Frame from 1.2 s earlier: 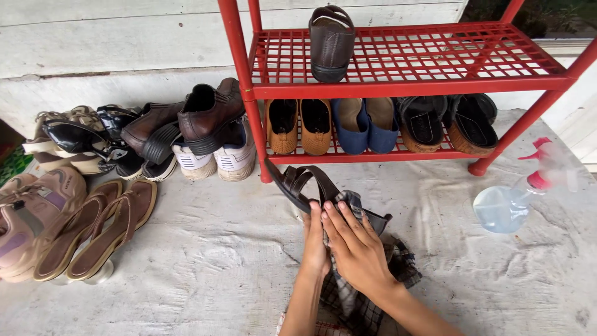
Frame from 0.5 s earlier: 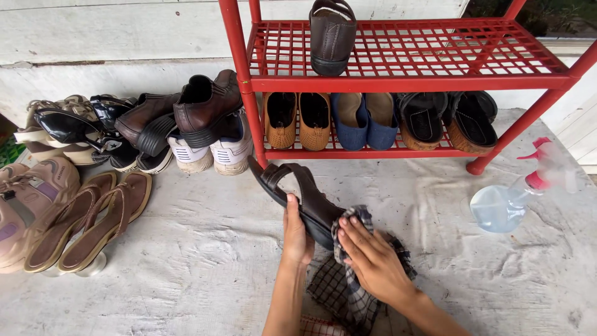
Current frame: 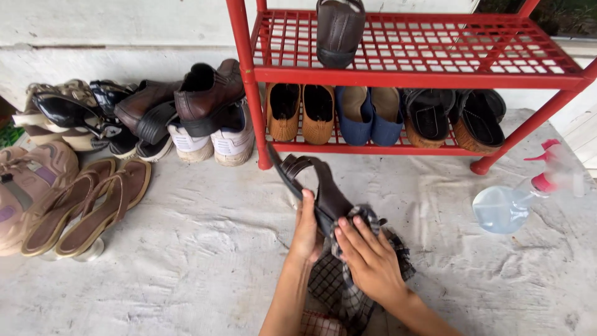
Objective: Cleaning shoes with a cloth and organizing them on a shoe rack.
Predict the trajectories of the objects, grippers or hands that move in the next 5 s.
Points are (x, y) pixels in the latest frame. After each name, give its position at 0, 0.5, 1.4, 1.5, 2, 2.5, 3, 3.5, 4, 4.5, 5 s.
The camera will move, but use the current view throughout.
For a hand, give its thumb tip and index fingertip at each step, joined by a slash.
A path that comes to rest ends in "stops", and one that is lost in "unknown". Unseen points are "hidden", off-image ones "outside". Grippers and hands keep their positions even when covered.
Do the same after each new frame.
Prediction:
dark brown strappy wedge sandal: (315, 194) (311, 195) (300, 191) (297, 191) (330, 187) (330, 192) (353, 194) (353, 191) (343, 193) (358, 206) (357, 197)
gray plaid cloth: (353, 278) (351, 280) (349, 277) (349, 278) (352, 273) (354, 276) (366, 263) (364, 271) (361, 263) (391, 241) (374, 259)
left hand: (304, 193)/(325, 191) (280, 193)/(316, 186) (285, 194)/(305, 183) (278, 191)/(305, 183) (329, 197)/(338, 188) (320, 197)/(339, 205) (352, 207)/(347, 210) (345, 204)/(345, 208) (344, 207)/(342, 210) (363, 223)/(355, 219) (357, 215)/(349, 214)
right hand: (342, 253)/(335, 229) (349, 259)/(340, 235) (337, 242)/(332, 215) (345, 256)/(338, 231) (342, 250)/(334, 231) (348, 237)/(353, 218) (379, 174)/(385, 156) (372, 209)/(393, 179) (365, 194)/(384, 162) (380, 144)/(369, 129) (386, 182)/(385, 164)

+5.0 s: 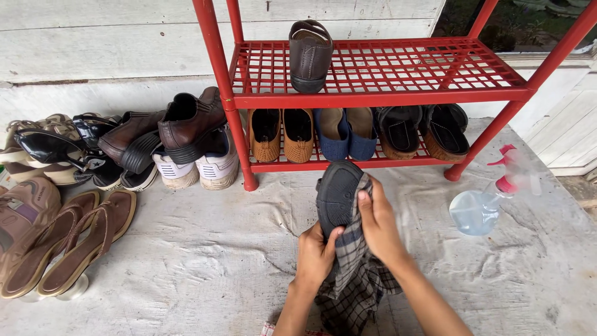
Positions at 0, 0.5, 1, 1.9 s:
dark brown strappy wedge sandal: (338, 207) (343, 212) (326, 208) (329, 224)
gray plaid cloth: (356, 266) (367, 246) (376, 241) (362, 271)
left hand: (339, 224)/(331, 224) (347, 235)/(330, 234) (335, 228)/(332, 203) (346, 265)/(337, 211)
right hand: (362, 191)/(361, 174) (382, 161)/(374, 180) (418, 169)/(385, 162) (340, 204)/(333, 188)

